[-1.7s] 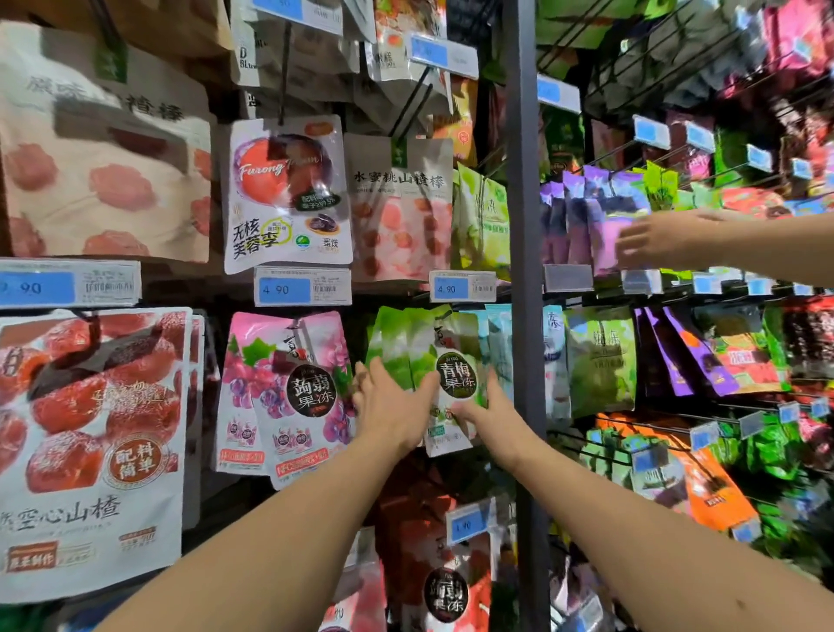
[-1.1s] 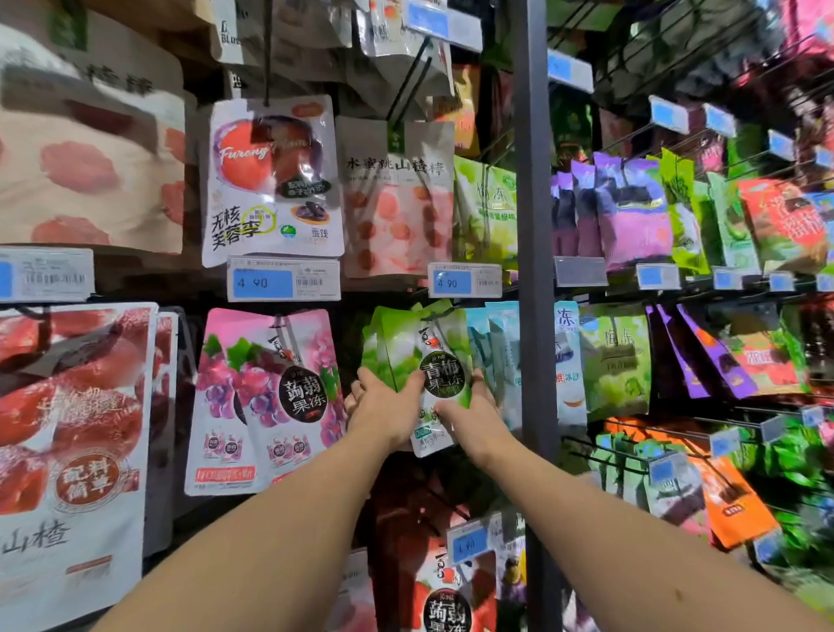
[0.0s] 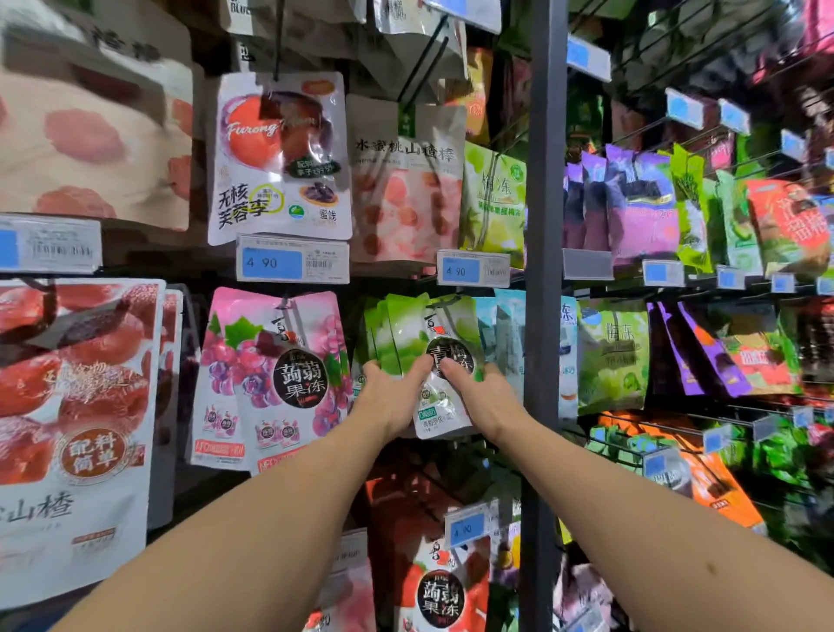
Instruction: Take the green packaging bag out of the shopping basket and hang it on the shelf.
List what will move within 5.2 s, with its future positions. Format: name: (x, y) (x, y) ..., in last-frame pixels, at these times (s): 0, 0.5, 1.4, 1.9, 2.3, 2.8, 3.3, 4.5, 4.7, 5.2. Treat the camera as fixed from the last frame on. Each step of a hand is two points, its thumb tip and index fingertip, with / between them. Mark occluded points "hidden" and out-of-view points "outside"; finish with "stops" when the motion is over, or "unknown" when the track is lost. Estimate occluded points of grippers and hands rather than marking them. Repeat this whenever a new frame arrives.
left hand: (431, 353)/(375, 365) (416, 356)/(364, 363) (477, 549)/(461, 498) outside outside outside outside outside outside outside
right hand: (442, 358)/(474, 370) (437, 379)/(474, 366) (521, 555)/(551, 532) outside outside outside outside outside outside outside

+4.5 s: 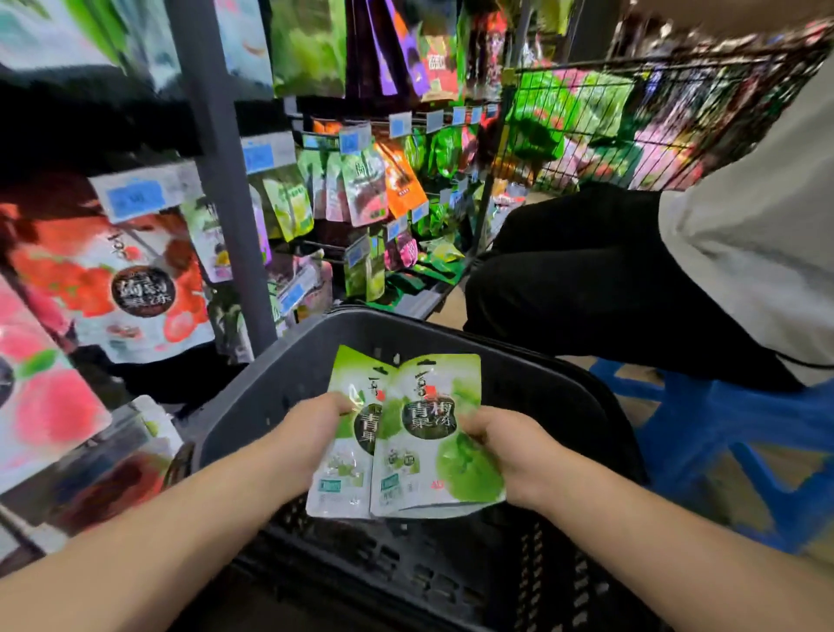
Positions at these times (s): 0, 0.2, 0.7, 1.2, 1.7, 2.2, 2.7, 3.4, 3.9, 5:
green plum jelly pouch: (434, 433) (429, 425) (381, 375) outside outside outside outside outside outside outside
green plum jelly pouch: (352, 437) (366, 449) (295, 387) outside hidden outside outside outside outside outside
left hand: (354, 408)/(365, 418) (398, 396)/(405, 417) (342, 315)/(333, 334) outside outside outside outside outside outside outside
right hand: (453, 436)/(439, 431) (456, 424)/(436, 422) (371, 358)/(394, 327) (19, 439)/(129, 353) outside outside outside outside outside outside

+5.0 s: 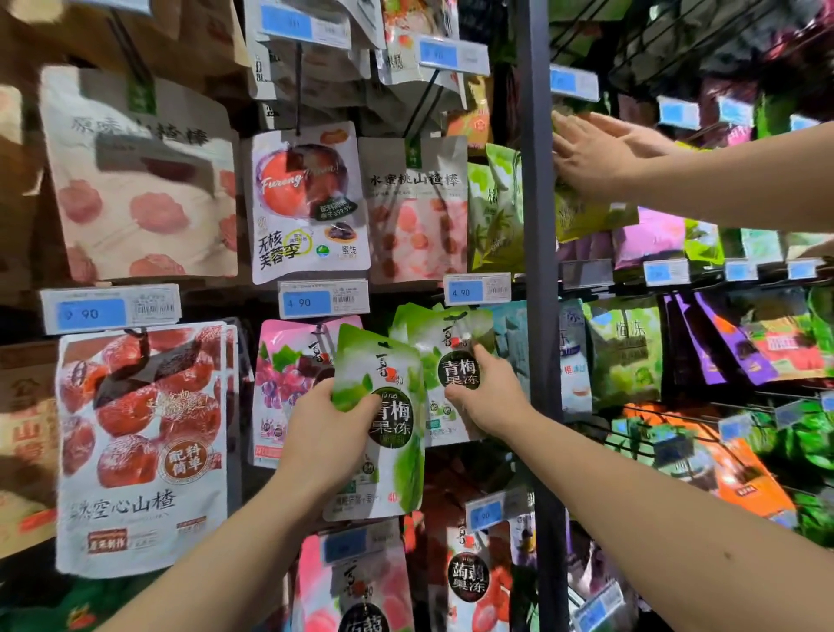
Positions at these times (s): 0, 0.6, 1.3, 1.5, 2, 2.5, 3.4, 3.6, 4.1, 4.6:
green plum jelly pouch: (378, 424) (466, 392) (479, 381) (476, 375) (464, 378) (460, 380) (456, 378) stops
left hand: (374, 394)/(376, 399) (452, 362)/(442, 369) (464, 356)/(429, 310) (461, 345)/(433, 314) (453, 361)/(408, 324) (449, 357)/(387, 359) (443, 351)/(392, 366) (439, 351)/(391, 365) (439, 348)/(397, 370) (415, 337)/(388, 356)
right hand: (443, 387)/(479, 345) (479, 371)/(490, 330) (502, 357)/(506, 323) (497, 347)/(498, 317) (480, 354)/(498, 323) (460, 370)/(490, 373) (460, 362)/(486, 369) (462, 348)/(491, 354) (461, 353)/(466, 361) (469, 351)/(496, 350)

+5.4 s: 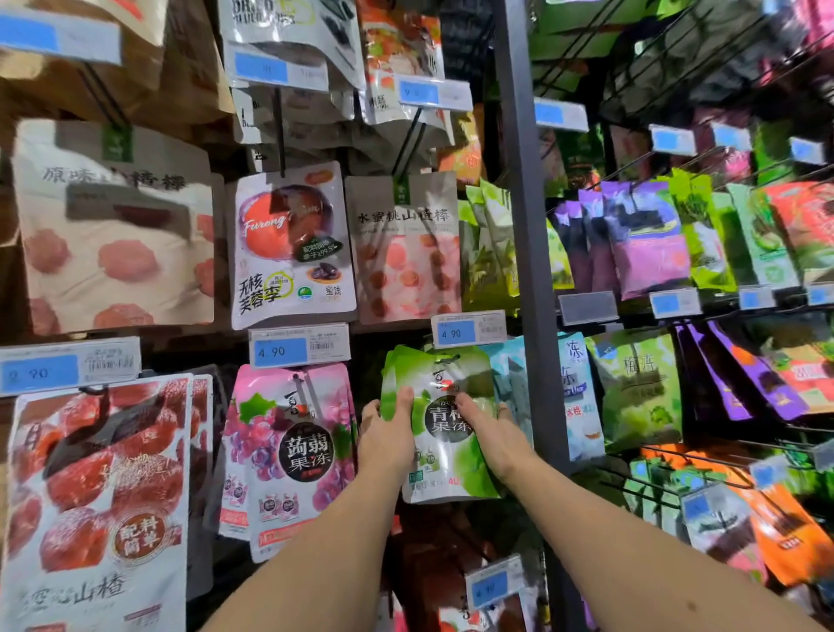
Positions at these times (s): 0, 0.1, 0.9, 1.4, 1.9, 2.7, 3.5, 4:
left hand: (403, 385)/(373, 397) (404, 386)/(374, 390) (434, 417)/(397, 421) (419, 409)/(394, 413) (419, 408)/(398, 413) (386, 367)/(415, 400) (394, 379)/(414, 399) (364, 352)/(377, 380)
right hand: (460, 391)/(500, 399) (460, 395)/(503, 396) (473, 460)/(500, 429) (474, 485)/(504, 459) (471, 490)/(501, 449) (442, 385)/(508, 370) (446, 382)/(485, 371) (448, 389)/(478, 379)

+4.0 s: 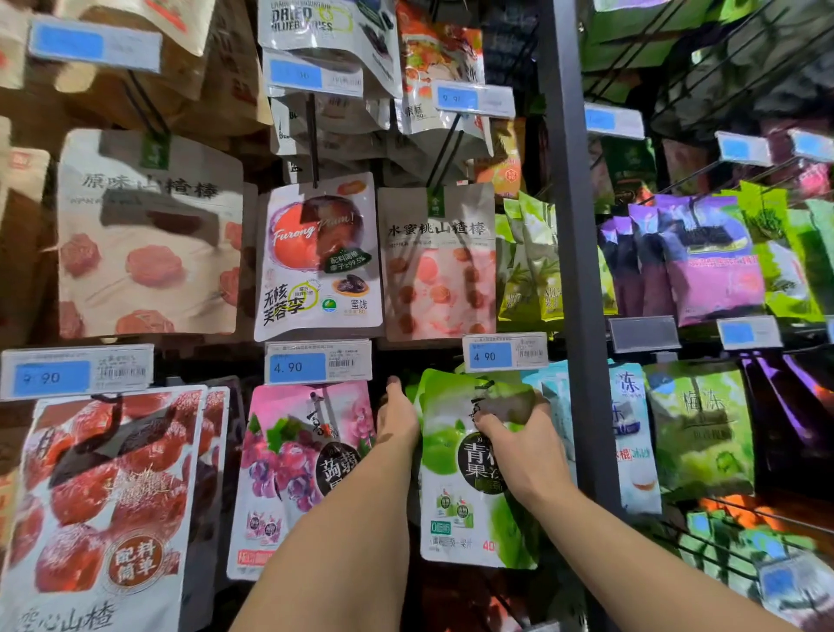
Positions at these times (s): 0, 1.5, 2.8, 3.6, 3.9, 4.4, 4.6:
pink grape jelly pouch: (319, 466) (319, 466) (318, 475) (319, 480) (319, 479) (317, 484) (317, 485)
left hand: (389, 371)/(402, 402) (416, 408)/(415, 399) (287, 452)/(263, 464) (263, 434)/(266, 446) (243, 416)/(286, 434) (248, 429)/(281, 432) (257, 435)/(273, 438)
right hand: (478, 417)/(512, 408) (487, 410)/(533, 367) (327, 480)/(374, 468) (329, 466)/(365, 460) (315, 452)/(368, 446) (315, 451)/(366, 443) (324, 451)/(373, 437)

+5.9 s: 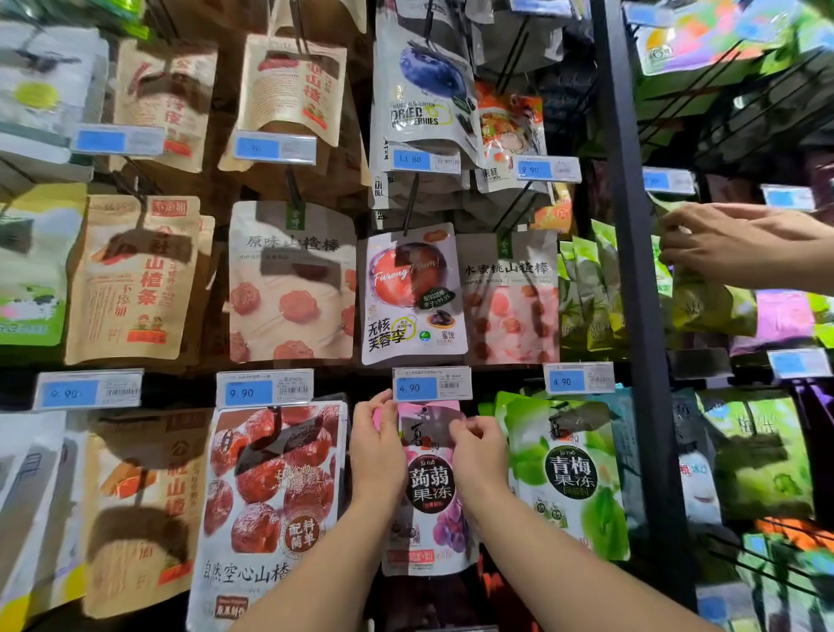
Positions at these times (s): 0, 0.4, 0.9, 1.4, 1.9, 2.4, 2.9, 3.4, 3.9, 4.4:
left hand: (386, 401)/(392, 398) (391, 408)/(366, 379) (395, 621)/(386, 590) outside outside (388, 631)/outside (390, 598)/(398, 624) (394, 623)/outside (394, 627)/outside outside
right hand: (457, 425)/(458, 430) (454, 431)/(473, 419) (493, 603)/(497, 580) outside outside outside (468, 625)/(461, 627) outside (472, 628)/outside outside

